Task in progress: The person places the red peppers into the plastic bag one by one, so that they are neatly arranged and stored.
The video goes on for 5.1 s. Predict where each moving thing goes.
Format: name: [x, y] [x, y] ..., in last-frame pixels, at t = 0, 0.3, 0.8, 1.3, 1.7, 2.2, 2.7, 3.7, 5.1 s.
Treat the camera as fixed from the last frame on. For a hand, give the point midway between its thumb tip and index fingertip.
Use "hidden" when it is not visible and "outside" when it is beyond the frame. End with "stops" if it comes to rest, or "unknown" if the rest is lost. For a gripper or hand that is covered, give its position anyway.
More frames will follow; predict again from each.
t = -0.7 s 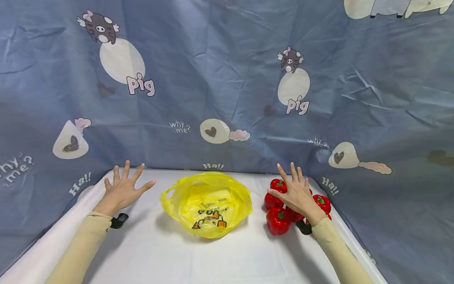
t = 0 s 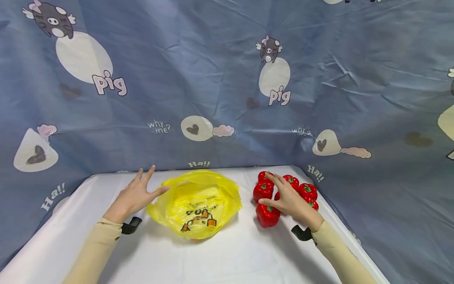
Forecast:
red bell pepper: [267, 214] [267, 214] [267, 212] [266, 211] [261, 211] [251, 207] [241, 208] [209, 202] [187, 191]
left hand: [154, 176] [161, 184] [157, 184] [157, 186] [158, 182] [162, 186] [155, 202] [158, 203] [164, 202]
right hand: [259, 187] [264, 204] [263, 210] [264, 212] [260, 211] [250, 208] [240, 208] [209, 201] [185, 190]

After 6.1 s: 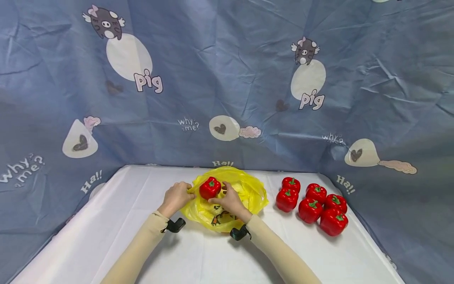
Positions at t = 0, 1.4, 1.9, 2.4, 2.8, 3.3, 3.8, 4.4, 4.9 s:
right hand: [211, 190] [251, 221] [279, 207] [292, 190] [287, 190] [286, 195] [286, 198] [286, 194] [283, 191]

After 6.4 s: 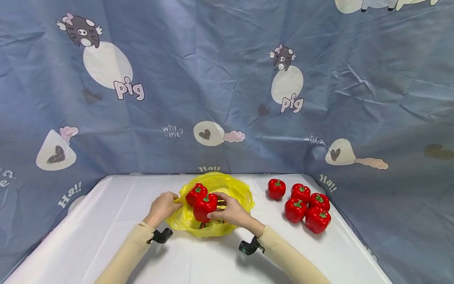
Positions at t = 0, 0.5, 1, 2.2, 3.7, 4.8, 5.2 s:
red bell pepper: [205, 207] [199, 212] [192, 211] stops
right hand: [205, 204] [198, 208] [191, 209] [203, 211] [296, 199] [292, 207] [293, 210]

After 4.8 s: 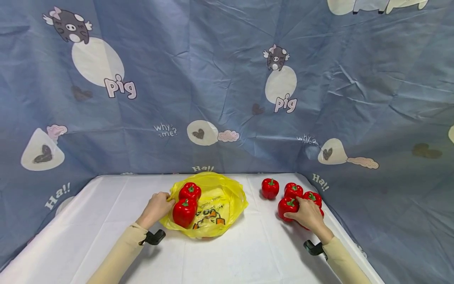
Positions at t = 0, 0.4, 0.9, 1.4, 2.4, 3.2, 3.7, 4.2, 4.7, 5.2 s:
red bell pepper: [288, 209] [288, 210] [287, 212] [289, 201] [278, 197] [223, 203] [205, 217] [204, 220] stops
right hand: [285, 206] [286, 209] [284, 207] [288, 197] [277, 193] [221, 199] [202, 215] [202, 218] [202, 218] [207, 215]

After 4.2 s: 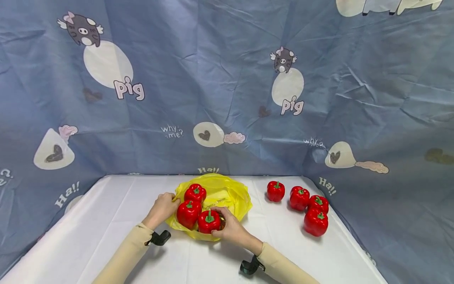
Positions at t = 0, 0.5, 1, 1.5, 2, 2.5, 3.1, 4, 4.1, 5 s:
red bell pepper: [316, 222] [316, 222] [316, 222] [316, 222] [316, 222] [316, 222] [315, 222] [312, 222] [312, 221] [267, 201]
right hand: [207, 220] [207, 220] [211, 217] [237, 218] [278, 211] [321, 206] [319, 214] [310, 218] [309, 217] [264, 198]

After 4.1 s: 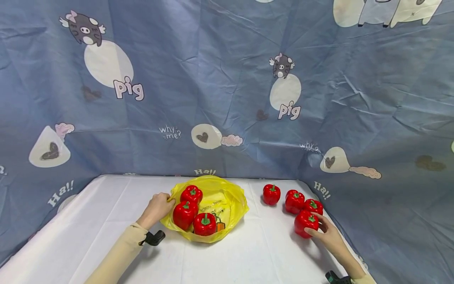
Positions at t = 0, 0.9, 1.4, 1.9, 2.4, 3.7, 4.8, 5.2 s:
red bell pepper: [306, 224] [263, 203] [232, 201] [218, 202] [213, 205] [209, 205] stops
right hand: [303, 220] [260, 200] [229, 199] [214, 200] [209, 202] [210, 198] [243, 207] [265, 209]

